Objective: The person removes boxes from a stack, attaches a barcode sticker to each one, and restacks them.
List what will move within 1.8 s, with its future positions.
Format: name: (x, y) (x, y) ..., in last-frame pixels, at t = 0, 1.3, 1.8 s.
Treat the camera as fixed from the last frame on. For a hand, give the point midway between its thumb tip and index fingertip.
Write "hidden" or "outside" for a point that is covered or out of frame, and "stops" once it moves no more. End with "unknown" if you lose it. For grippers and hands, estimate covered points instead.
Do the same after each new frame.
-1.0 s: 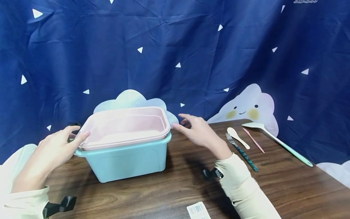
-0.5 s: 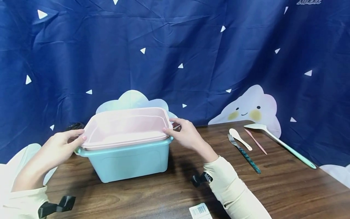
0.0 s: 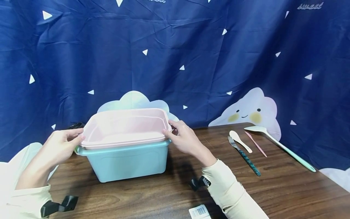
pink plastic box: (127, 129) (123, 116) (156, 104)
left hand: (89, 133) (73, 108) (109, 99)
right hand: (168, 131) (176, 113) (216, 97)

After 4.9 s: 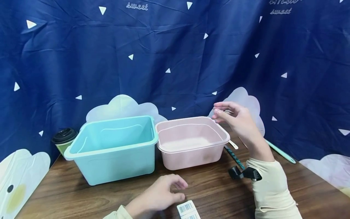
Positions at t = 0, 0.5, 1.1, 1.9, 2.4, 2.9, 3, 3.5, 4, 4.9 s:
white barcode sticker: (186, 207) (186, 208) (185, 210) (189, 200) (168, 153) (165, 145) (165, 144) (163, 144) (164, 146) (162, 148)
white barcode sticker: (190, 216) (191, 217) (191, 217) (181, 196) (158, 158) (155, 152) (159, 155) (160, 155) (162, 157) (163, 157)
pale blue sticker backing sheet: (189, 212) (189, 212) (188, 214) (186, 199) (163, 156) (160, 150) (162, 150) (161, 150) (162, 152) (162, 153)
left hand: (191, 192) (194, 211) (197, 215) (192, 198) (171, 152) (166, 146) (164, 145) (162, 149) stops
right hand: (217, 108) (206, 111) (202, 115) (196, 121) (176, 139) (171, 142) (172, 141) (169, 139) (165, 148) (164, 149)

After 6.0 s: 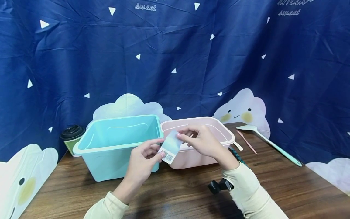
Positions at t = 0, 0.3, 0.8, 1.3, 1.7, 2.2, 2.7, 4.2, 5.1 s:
white barcode sticker: (174, 137) (178, 134) (174, 137) (169, 145) (165, 148) (160, 159) (162, 160) (132, 157) (131, 153)
white barcode sticker: (167, 156) (169, 172) (162, 201) (159, 201) stops
pale blue sticker backing sheet: (170, 149) (172, 167) (167, 198) (164, 199) stops
left hand: (169, 147) (174, 161) (171, 192) (171, 177) (165, 152) (163, 151) (161, 156) (132, 159) (131, 159)
right hand: (181, 135) (184, 133) (180, 136) (175, 143) (172, 146) (168, 154) (167, 158) (142, 159) (141, 160)

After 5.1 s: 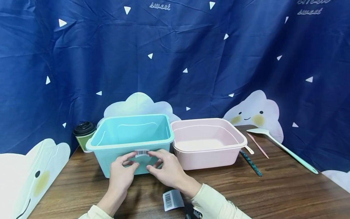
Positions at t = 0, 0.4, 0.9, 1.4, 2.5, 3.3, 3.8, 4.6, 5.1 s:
white barcode sticker: (168, 201) (168, 201) (168, 201) (168, 201) (170, 202) (173, 170) (180, 163) (182, 161) (183, 158)
pale blue sticker backing sheet: (173, 200) (173, 200) (173, 200) (173, 200) (175, 201) (175, 166) (179, 163) stops
left hand: (142, 158) (141, 158) (145, 160) (169, 178) (181, 189) (178, 156) (177, 155) (180, 159) (179, 159)
right hand: (151, 159) (152, 159) (156, 158) (168, 163) (183, 167) (180, 167) (183, 163) (184, 162) (185, 161)

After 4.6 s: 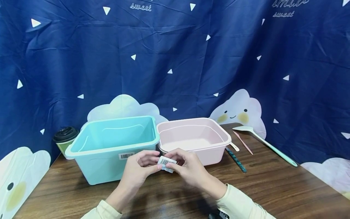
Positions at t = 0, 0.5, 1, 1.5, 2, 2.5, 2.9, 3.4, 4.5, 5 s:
white barcode sticker: (167, 162) (168, 159) (170, 155) (172, 152) (172, 153) (172, 153) (171, 154) (181, 143) (176, 155) (180, 161)
pale blue sticker backing sheet: (166, 166) (166, 165) (165, 165) (165, 165) (165, 166) (165, 167) (165, 167) (159, 175) (165, 207) (165, 207)
left hand: (165, 160) (164, 159) (163, 161) (162, 164) (162, 165) (162, 166) (162, 166) (158, 170) (169, 166) (181, 167)
right hand: (169, 162) (170, 161) (174, 157) (176, 154) (176, 155) (177, 155) (177, 155) (186, 145) (180, 153) (184, 159)

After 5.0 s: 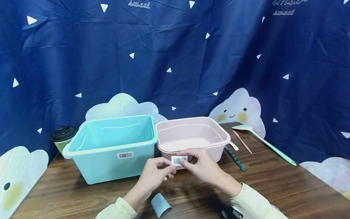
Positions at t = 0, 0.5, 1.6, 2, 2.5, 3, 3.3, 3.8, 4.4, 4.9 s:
white barcode sticker: (179, 161) (194, 161) (198, 157) (196, 156) (197, 155) (196, 154) stops
left hand: (179, 167) (195, 168) (196, 165) (198, 165) (198, 162) (197, 161) (197, 161) (197, 161) (194, 161) (177, 158)
right hand: (183, 158) (200, 158) (205, 156) (204, 156) (205, 156) (206, 156) (207, 156) (204, 158) (204, 156) (207, 157)

